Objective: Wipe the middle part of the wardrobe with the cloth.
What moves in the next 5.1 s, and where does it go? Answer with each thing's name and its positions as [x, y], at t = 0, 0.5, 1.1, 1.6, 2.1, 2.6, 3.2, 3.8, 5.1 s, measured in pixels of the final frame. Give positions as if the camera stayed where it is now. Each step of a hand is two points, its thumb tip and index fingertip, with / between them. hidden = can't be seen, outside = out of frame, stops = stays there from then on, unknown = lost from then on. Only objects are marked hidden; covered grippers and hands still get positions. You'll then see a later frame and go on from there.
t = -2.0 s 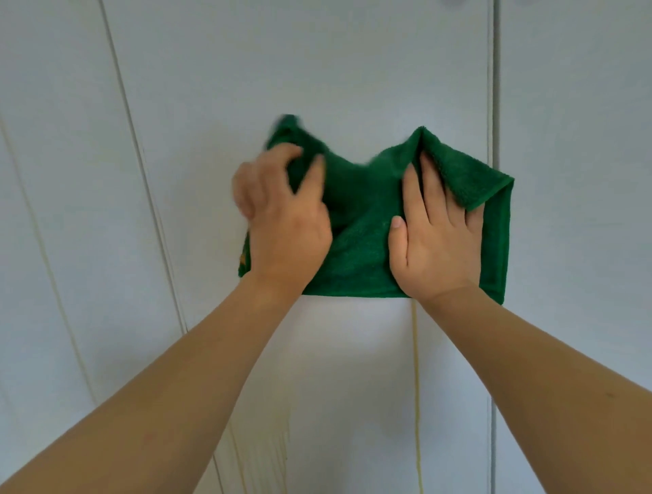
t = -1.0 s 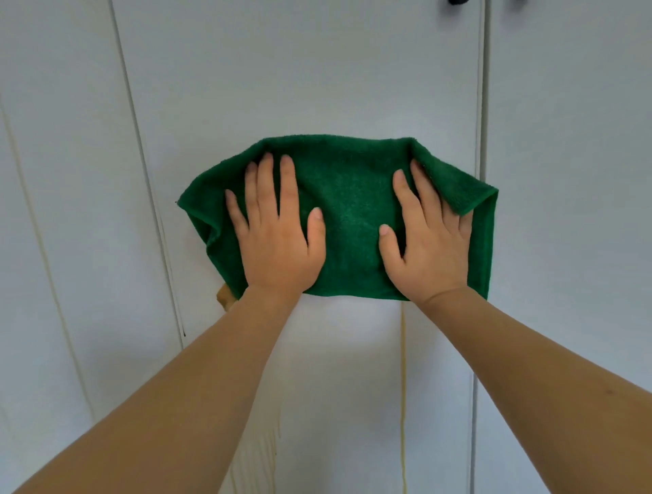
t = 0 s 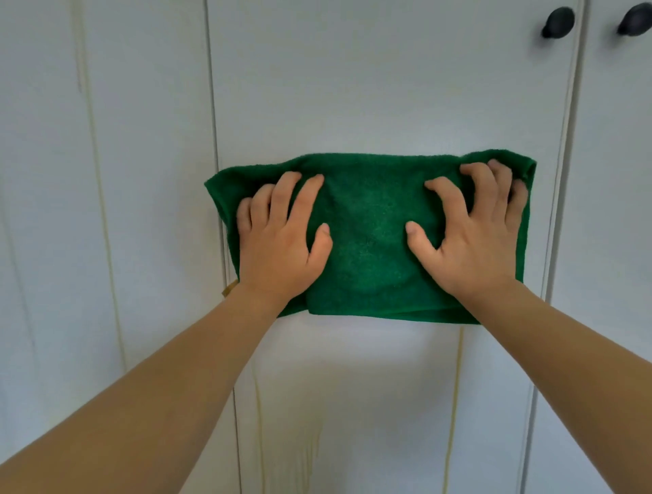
green cleaning cloth: [369, 236] [370, 233] [352, 301] [344, 301] [346, 305] [344, 312] [356, 303] [406, 352] [372, 393]
left hand: [319, 222]/[307, 176] [317, 222]/[306, 168] [299, 289]/[304, 239] [296, 286]/[285, 231] [284, 325]/[253, 289] [287, 312]/[302, 268] [319, 330]/[283, 312] [356, 327]/[364, 282] [342, 378]/[330, 337]
right hand: [414, 219]/[438, 183] [422, 212]/[445, 158] [386, 273]/[404, 223] [386, 282]/[389, 233] [383, 282]/[382, 236] [384, 287]/[381, 237] [382, 287]/[376, 239] [447, 381]/[492, 354] [391, 392]/[402, 342]

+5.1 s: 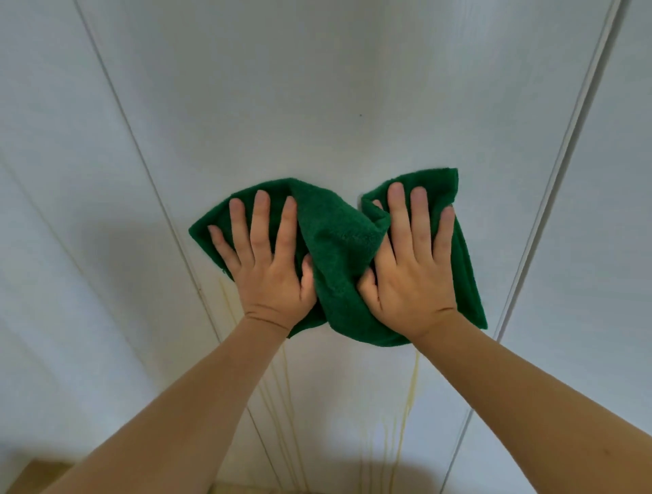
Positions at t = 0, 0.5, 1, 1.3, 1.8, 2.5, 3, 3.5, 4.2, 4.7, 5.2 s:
green cleaning cloth: [341, 255] [292, 246] [280, 266] [299, 317] [301, 325] [293, 330] [295, 320] [294, 324] [365, 299] [368, 309] [346, 306]
left hand: [307, 242]/[286, 193] [274, 242]/[260, 195] [251, 271]/[204, 253] [280, 340]/[252, 328] [268, 364]/[230, 345] [254, 324]/[212, 327] [248, 283]/[210, 264] [241, 301]/[200, 281] [303, 304]/[254, 293] [322, 333]/[282, 314] [297, 348]/[265, 328]
right hand: [364, 253]/[378, 196] [297, 242]/[281, 180] [303, 270]/[285, 213] [316, 306]/[293, 261] [315, 314]/[296, 269] [322, 338]/[301, 302] [324, 329]/[307, 288] [322, 331]/[304, 293] [401, 305]/[414, 259] [405, 302]/[424, 258] [383, 289]/[399, 248]

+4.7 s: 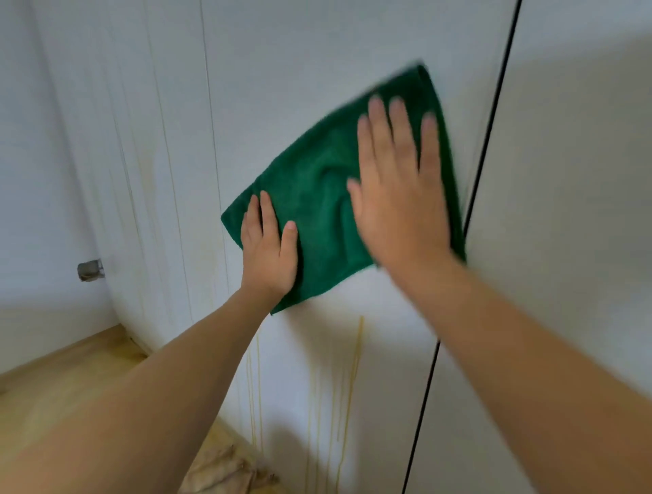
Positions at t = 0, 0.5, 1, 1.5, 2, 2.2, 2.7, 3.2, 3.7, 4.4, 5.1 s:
green cleaning cloth: [328, 199] [311, 192] [280, 228] [274, 269] [277, 289] [276, 274] [306, 333] [317, 305] [332, 359] [328, 377] [345, 413]
left hand: [287, 221]/[262, 192] [268, 235]/[250, 208] [245, 248]/[234, 227] [249, 265]/[224, 255] [256, 305]/[230, 299] [248, 275]/[230, 278] [281, 276]/[256, 252] [279, 333]/[258, 308] [348, 417]/[315, 396] [301, 401]/[286, 404] [344, 451]/[315, 462]
right hand: [353, 183]/[369, 119] [333, 161]/[345, 101] [296, 211]/[296, 162] [279, 261]/[273, 219] [274, 271]/[264, 230] [278, 270]/[266, 228] [342, 377]/[322, 338] [335, 305]/[333, 262] [331, 327]/[314, 287] [336, 377]/[309, 339] [343, 401]/[314, 367]

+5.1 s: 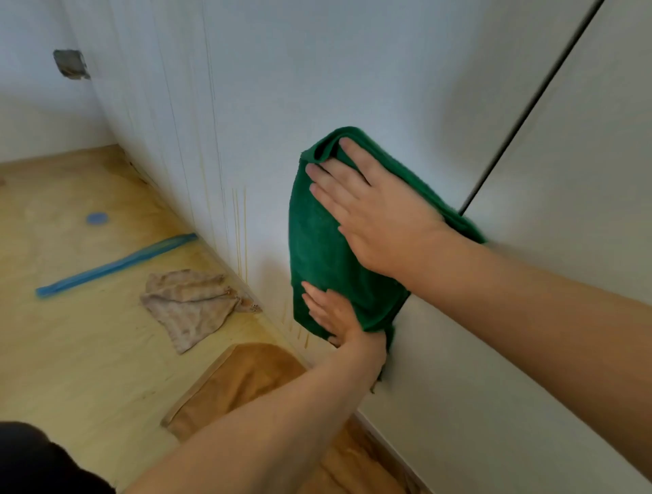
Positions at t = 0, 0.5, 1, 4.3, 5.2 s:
green cleaning cloth: [334, 250] [321, 279] [289, 259] [268, 231] [264, 249]
left hand: [325, 291]/[293, 296] [308, 317]/[287, 306] [251, 263]/[248, 262] [245, 228]/[231, 230] [247, 267]/[254, 289]
right hand: [334, 226]/[305, 177] [318, 263]/[289, 222] [292, 260]/[267, 224] [276, 233]/[253, 188] [254, 225]/[234, 187]

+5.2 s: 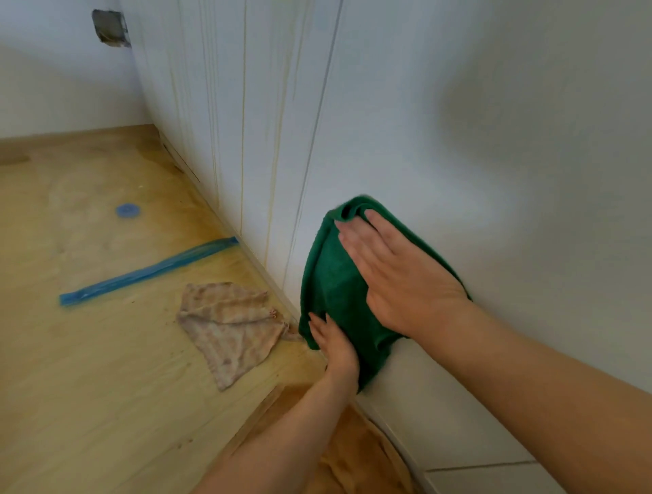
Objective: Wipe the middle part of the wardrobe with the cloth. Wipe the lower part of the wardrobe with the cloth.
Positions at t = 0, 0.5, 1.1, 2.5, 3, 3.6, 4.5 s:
green cleaning cloth: [344, 290] [340, 292] [341, 281] outside hidden hidden hidden
left hand: [313, 302]/[307, 318] [302, 301]/[301, 298] [289, 272]/[298, 271] outside unknown

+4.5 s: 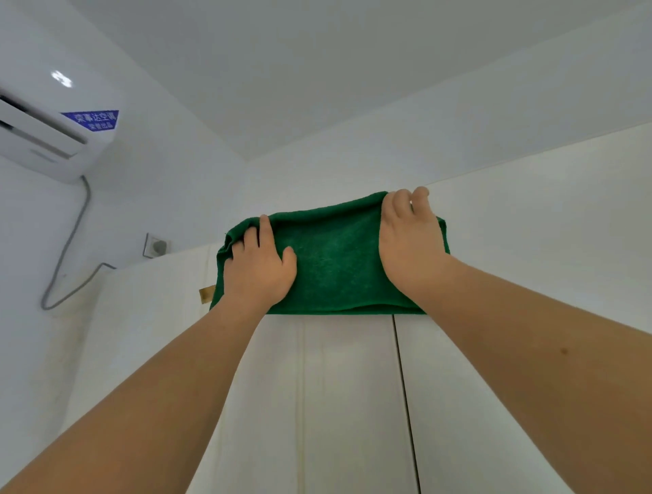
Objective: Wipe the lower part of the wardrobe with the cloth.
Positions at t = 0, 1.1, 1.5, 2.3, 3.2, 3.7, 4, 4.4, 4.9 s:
green cleaning cloth: [336, 260] [307, 249] [303, 251] [288, 260] [272, 291] [279, 309] [302, 270] [302, 268] [269, 266]
left hand: [285, 245]/[260, 213] [283, 230]/[258, 213] [282, 246]/[257, 225] [252, 246]/[235, 227] [237, 276]/[215, 261] [263, 289]/[267, 256] [275, 233]/[271, 209] [275, 232]/[272, 208] [235, 251]/[223, 233]
right hand: [396, 238]/[401, 210] [336, 220]/[348, 217] [330, 234]/[340, 232] [299, 249]/[321, 217] [277, 280]/[289, 241] [277, 293]/[289, 257] [302, 268]/[322, 233] [308, 264]/[318, 232] [271, 248]/[268, 224]

